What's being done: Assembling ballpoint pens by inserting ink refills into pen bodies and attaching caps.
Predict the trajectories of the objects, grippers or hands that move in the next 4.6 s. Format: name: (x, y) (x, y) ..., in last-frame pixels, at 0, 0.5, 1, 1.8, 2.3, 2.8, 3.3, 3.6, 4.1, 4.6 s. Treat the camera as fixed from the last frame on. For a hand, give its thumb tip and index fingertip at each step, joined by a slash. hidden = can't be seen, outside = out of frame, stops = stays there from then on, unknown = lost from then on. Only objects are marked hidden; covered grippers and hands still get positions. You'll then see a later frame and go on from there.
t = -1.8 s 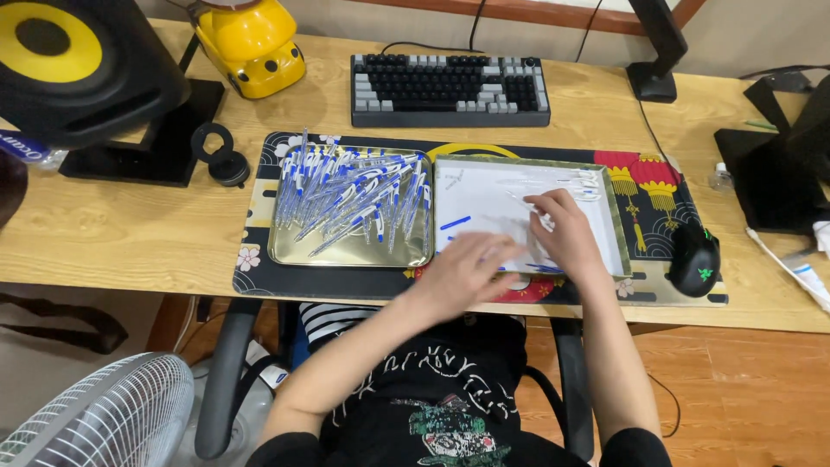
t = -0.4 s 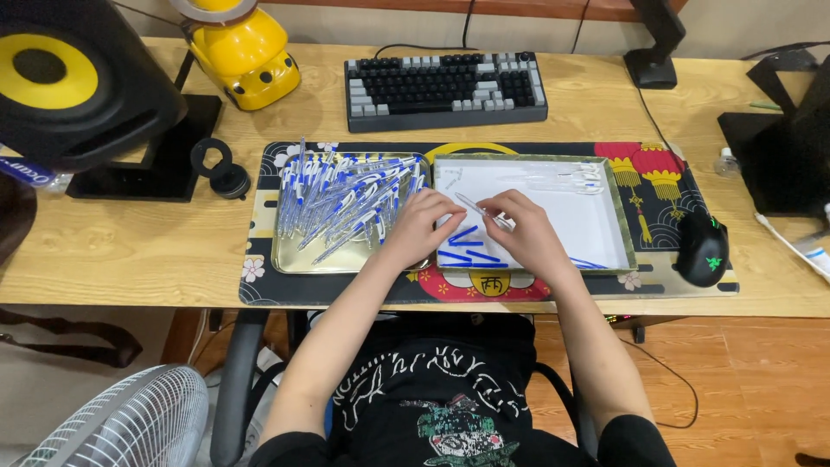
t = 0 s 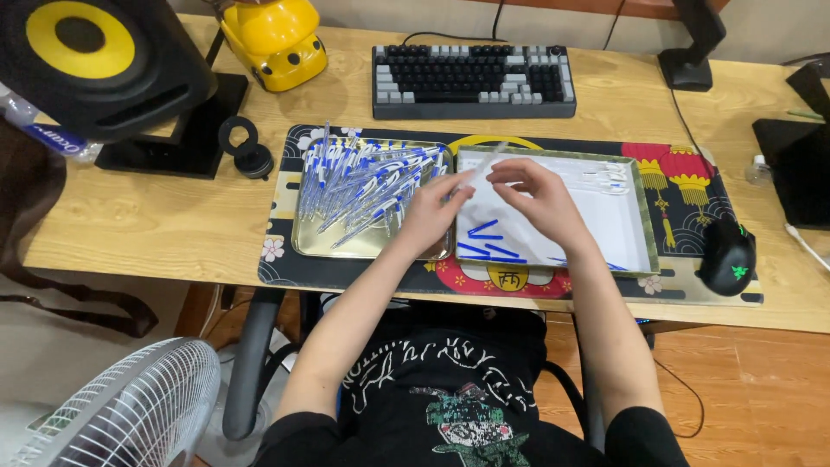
clear pen barrel with white clip: (477, 171) (456, 151) (449, 190) (471, 206) (473, 199) (477, 197) (471, 184) (472, 183) (470, 186) (472, 192)
thin blue ink refill: hidden hidden hidden hidden hidden hidden hidden (586, 253) (594, 201) (520, 190)
left hand: (471, 192)/(474, 176) (450, 172)/(443, 165) (460, 184)/(462, 176) (483, 209)/(490, 180) (479, 205)/(489, 178) (478, 201)/(490, 179) (472, 192)/(472, 176) (471, 193)/(474, 176) (470, 194)/(467, 183) (472, 195)/(474, 186)
right hand: (495, 187)/(494, 172) (483, 185)/(474, 182) (490, 193)/(487, 178) (482, 207)/(480, 197) (487, 203)/(485, 194) (506, 198)/(498, 183) (607, 262)/(609, 258) (608, 263)/(605, 261) (590, 204)/(588, 192) (550, 197)/(543, 188)

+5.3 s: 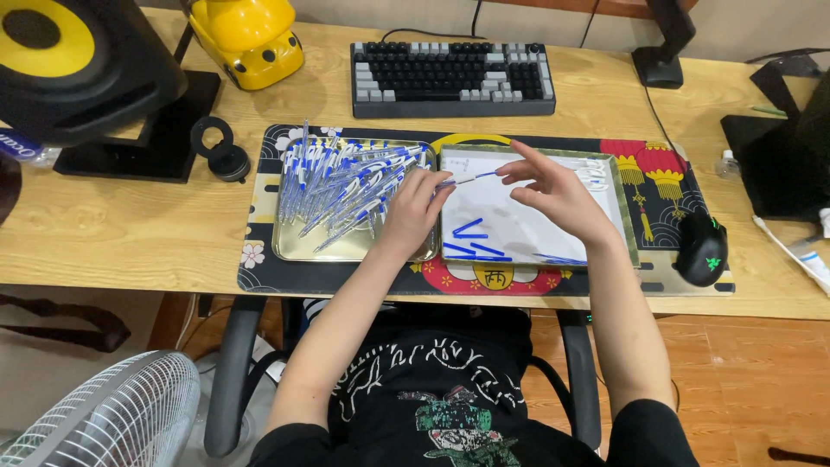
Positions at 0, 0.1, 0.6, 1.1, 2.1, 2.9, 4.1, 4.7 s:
clear pen barrel with white clip: (445, 185) (445, 185) (445, 183) (447, 185) (461, 188) stops
blue pen cap: (468, 226) (468, 226) (469, 222) (511, 178) (502, 182) (503, 181) (496, 191) (492, 190)
right hand: (509, 197)/(506, 152) (494, 209)/(487, 185) (473, 228)/(469, 216) (506, 181)/(496, 170) (494, 181)/(506, 176) (495, 177)/(504, 174) (491, 193)/(489, 187) (510, 185)/(512, 152)

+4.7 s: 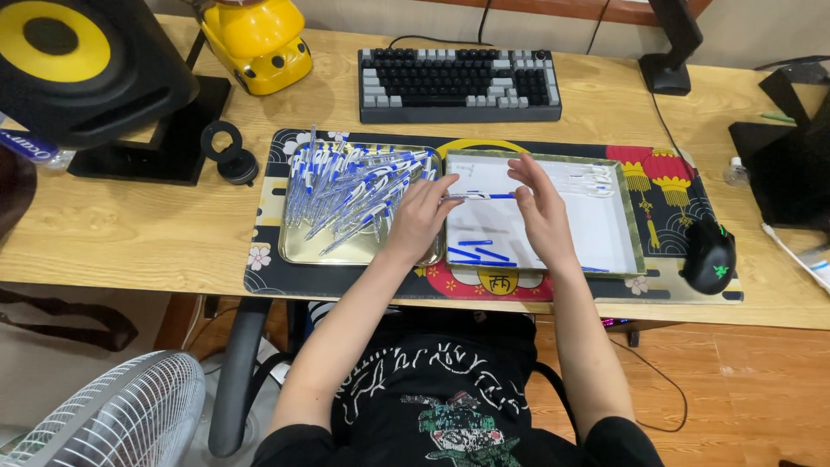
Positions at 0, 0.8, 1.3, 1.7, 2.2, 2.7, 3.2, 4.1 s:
clear pen barrel with white clip: (464, 196) (477, 214) (469, 198) (467, 196) (467, 196) (464, 196) (472, 197) (350, 165)
blue pen cap: (501, 196) (499, 216) (492, 196) (488, 195) (486, 195) (485, 196) (494, 196) hidden
left hand: (461, 200)/(458, 178) (479, 217)/(480, 196) (465, 205)/(466, 190) (463, 203)/(463, 191) (459, 203)/(463, 193) (458, 201)/(460, 183) (461, 202)/(464, 193) (365, 177)/(354, 170)
right hand: (518, 191)/(520, 158) (488, 222)/(490, 198) (499, 215)/(498, 194) (503, 214)/(495, 200) (512, 215)/(510, 187) (498, 224)/(493, 195) (509, 216)/(502, 190) (508, 211)/(500, 191)

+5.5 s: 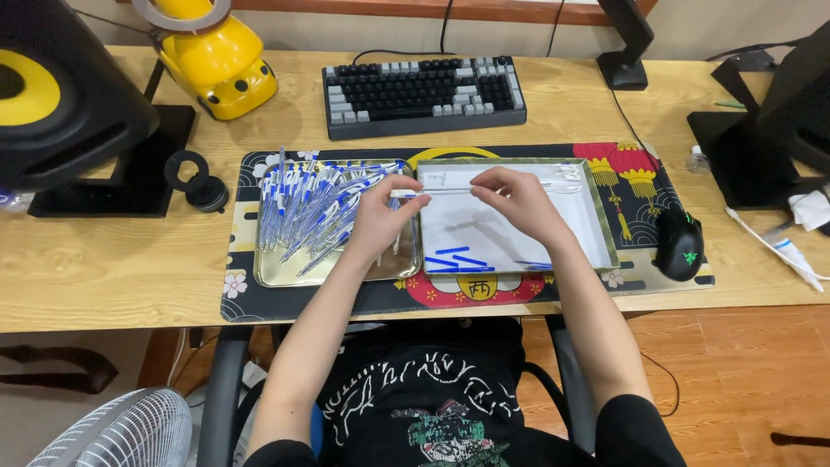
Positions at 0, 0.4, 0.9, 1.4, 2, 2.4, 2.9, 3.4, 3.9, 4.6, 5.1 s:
clear pen barrel with white clip: (434, 192) (391, 183) (392, 188) (397, 190) (429, 216) (431, 210) (426, 210) stops
left hand: (429, 199)/(421, 183) (396, 175)/(391, 177) (412, 188)/(400, 187) (416, 195)/(408, 188) (438, 215)/(444, 196) (438, 214)/(441, 197) (437, 212)/(439, 196) (434, 210)/(436, 193) stops
right hand: (473, 194)/(471, 182) (469, 261)/(464, 250) (450, 213)/(448, 195) (455, 190)/(454, 184) (453, 213)/(445, 206) (448, 212)/(440, 205) (442, 210)/(433, 204) (507, 215)/(500, 207) (587, 246)/(590, 246) (556, 260)/(558, 263) (561, 265)/(562, 267)

